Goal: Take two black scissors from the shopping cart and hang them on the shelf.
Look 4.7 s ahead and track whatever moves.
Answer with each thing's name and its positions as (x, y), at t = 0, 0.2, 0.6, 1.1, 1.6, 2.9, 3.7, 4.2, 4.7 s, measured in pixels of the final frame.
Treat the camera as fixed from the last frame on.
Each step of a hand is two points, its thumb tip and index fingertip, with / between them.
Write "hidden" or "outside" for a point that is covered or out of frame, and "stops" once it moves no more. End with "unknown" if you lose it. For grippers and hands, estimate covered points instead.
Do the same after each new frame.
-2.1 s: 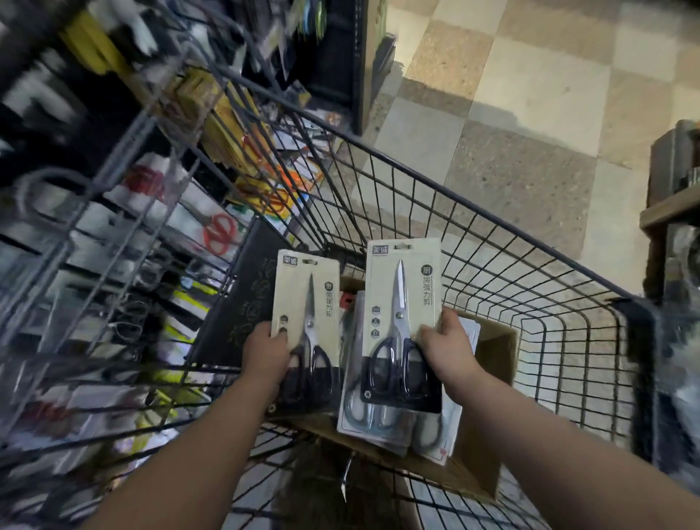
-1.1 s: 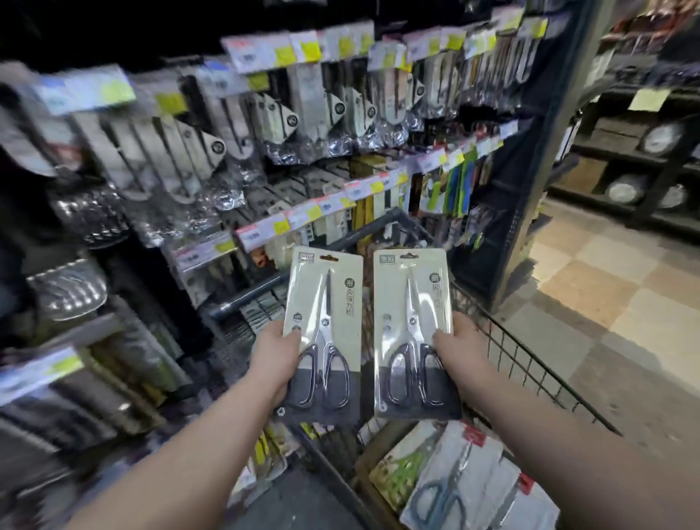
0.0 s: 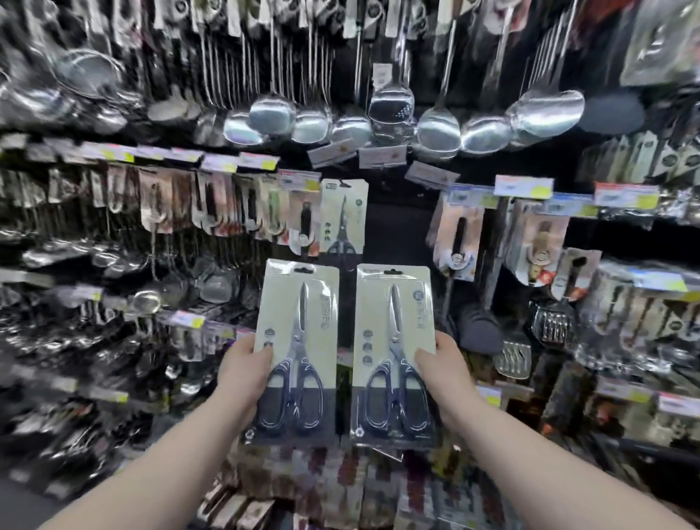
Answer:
black scissors on cream card: (395, 355) (375, 314) (356, 253) (352, 235) (345, 229) hidden hidden hidden hidden
black scissors on cream card: (296, 352) (283, 321) (297, 267) (305, 262) (305, 258) (338, 239) (335, 232) stops
left hand: (273, 350)/(285, 348) (257, 323)/(270, 318) (280, 266)/(288, 265) (288, 263)/(296, 261) (290, 259)/(295, 260) (324, 245)/(335, 240) (320, 234)/(323, 233) (323, 231)/(321, 233) (323, 232)/(315, 220)
right hand: (409, 353)/(407, 338) (391, 312)/(386, 302) (374, 249)/(372, 236) (370, 234)/(367, 221) (362, 227)/(361, 214) (352, 230)/(355, 224) (349, 227)/(354, 227) (350, 225)/(354, 225) (354, 228)/(367, 227)

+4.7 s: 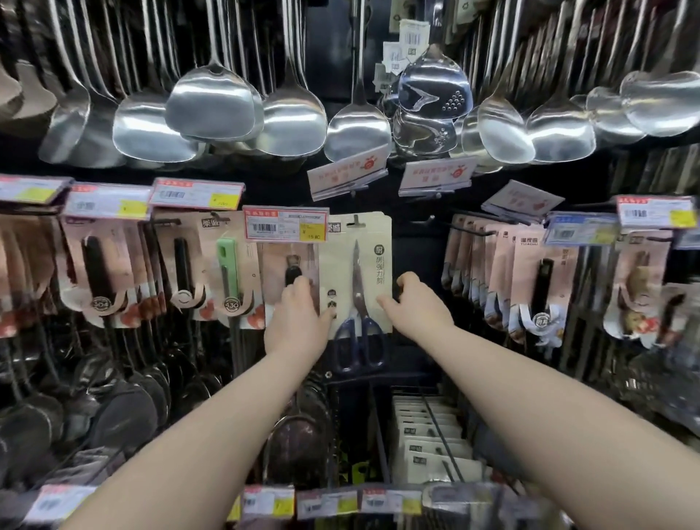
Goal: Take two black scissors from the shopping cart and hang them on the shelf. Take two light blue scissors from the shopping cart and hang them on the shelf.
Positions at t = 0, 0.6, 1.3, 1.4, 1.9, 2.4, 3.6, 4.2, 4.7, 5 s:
black scissors on cream card: (357, 297) (358, 275) stops
left hand: (331, 304)/(311, 284) (460, 395)/(446, 330) outside unknown
right hand: (381, 291)/(396, 285) (513, 400)/(529, 359) unknown

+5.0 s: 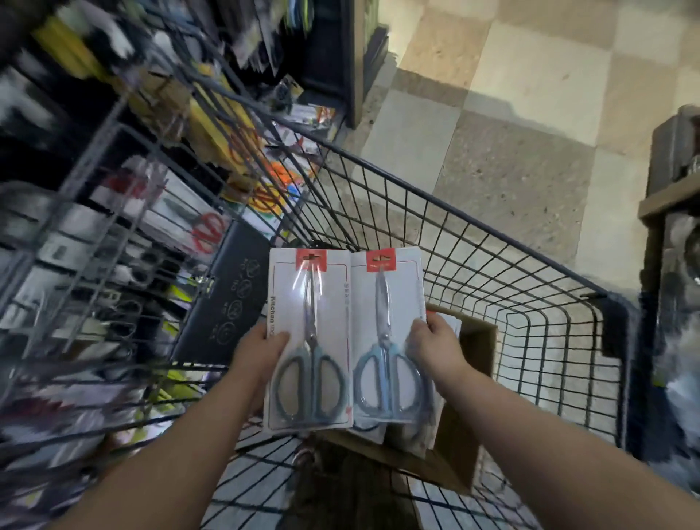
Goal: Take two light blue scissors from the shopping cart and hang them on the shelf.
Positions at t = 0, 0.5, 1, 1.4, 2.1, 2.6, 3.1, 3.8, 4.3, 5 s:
light blue scissors on white card: (311, 339) (226, 331) outside hidden hidden hidden hidden hidden hidden hidden
light blue scissors on white card: (387, 334) (343, 290) (31, 474) hidden hidden hidden hidden hidden hidden hidden
left hand: (287, 335)/(293, 326) (187, 331)/(195, 319) outside unknown
right hand: (415, 321)/(405, 321) (384, 258)/(367, 261) (39, 396)/(26, 389) unknown

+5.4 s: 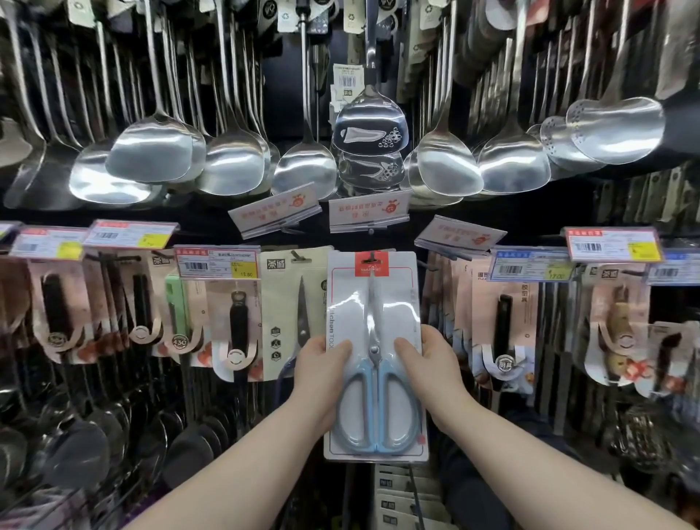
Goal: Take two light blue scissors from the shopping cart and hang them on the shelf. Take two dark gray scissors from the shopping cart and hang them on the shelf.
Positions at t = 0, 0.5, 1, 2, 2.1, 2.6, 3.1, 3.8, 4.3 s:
light blue scissors on white card: (374, 355) (374, 337) (370, 332) (370, 320) stops
left hand: (347, 347)/(350, 339) (347, 335)/(343, 329) (371, 341)/(337, 307) outside/(517, 438) outside/(615, 491) unknown
right hand: (396, 339)/(396, 332) (396, 327)/(396, 322) (391, 342)/(407, 327) outside/(659, 517) outside unknown

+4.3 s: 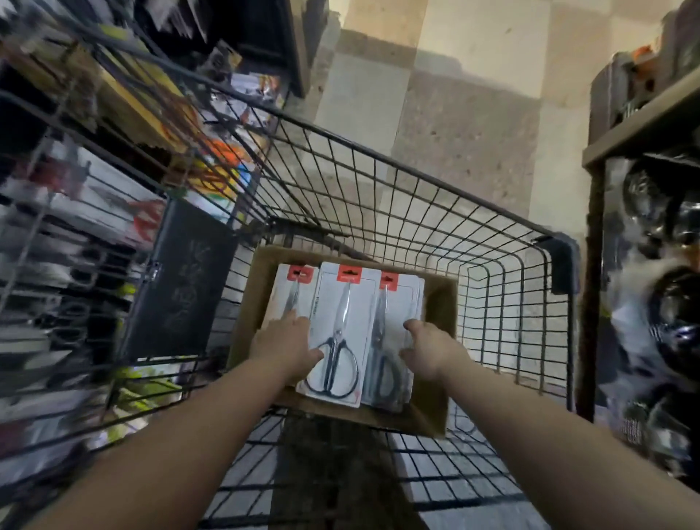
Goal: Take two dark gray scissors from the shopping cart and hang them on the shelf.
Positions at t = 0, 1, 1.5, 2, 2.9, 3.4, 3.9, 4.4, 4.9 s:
dark gray scissors on white card: (339, 333) (339, 331) (320, 317) (233, 279) hidden hidden hidden hidden hidden
gray-blue scissors on white card: (389, 341) (389, 339) (412, 321) (367, 240) hidden hidden hidden hidden hidden
left hand: (325, 346)/(306, 317) (315, 335)/(314, 328) (291, 323)/(294, 312) (195, 289)/(203, 282) unknown
right hand: (400, 349)/(406, 325) (401, 334)/(407, 324) (434, 308)/(431, 309) (399, 210)/(384, 205) unknown

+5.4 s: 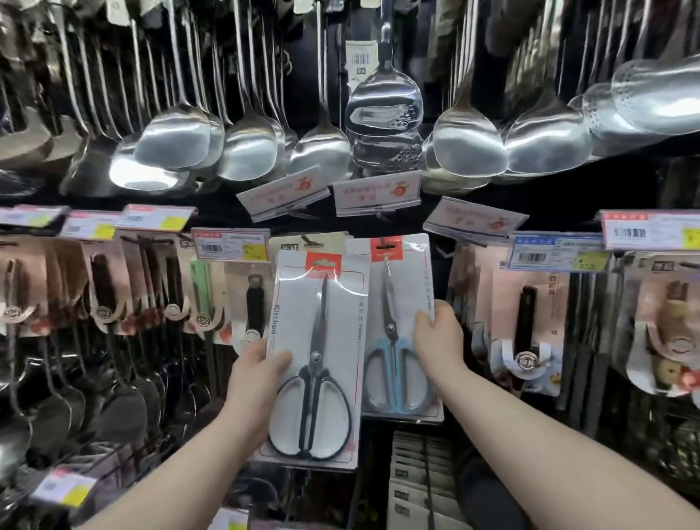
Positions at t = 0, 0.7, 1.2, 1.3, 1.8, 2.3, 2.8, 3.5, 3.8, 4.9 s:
dark gray scissors on white card: (316, 358) (329, 361) (353, 351) (362, 346) (379, 335) (383, 337) (393, 317) (381, 305) (381, 305) hidden
gray-blue scissors on white card: (396, 327) (397, 313) (408, 300) hidden hidden hidden hidden hidden hidden hidden
left hand: (289, 358)/(296, 339) (301, 361)/(310, 340) (323, 356)/(334, 339) (334, 352)/(345, 335) (353, 338)/(358, 326) (358, 335)/(365, 324) (384, 326)/(376, 316) (408, 372)/(381, 309) (408, 405)/(401, 331) unknown
right hand: (424, 311)/(418, 302) (415, 306)/(411, 300) (394, 321)/(384, 332) (391, 335)/(388, 333) (409, 325)/(405, 323) (412, 319)/(408, 317) (420, 307)/(421, 306) (414, 350)/(418, 306) (442, 382)/(453, 335) unknown

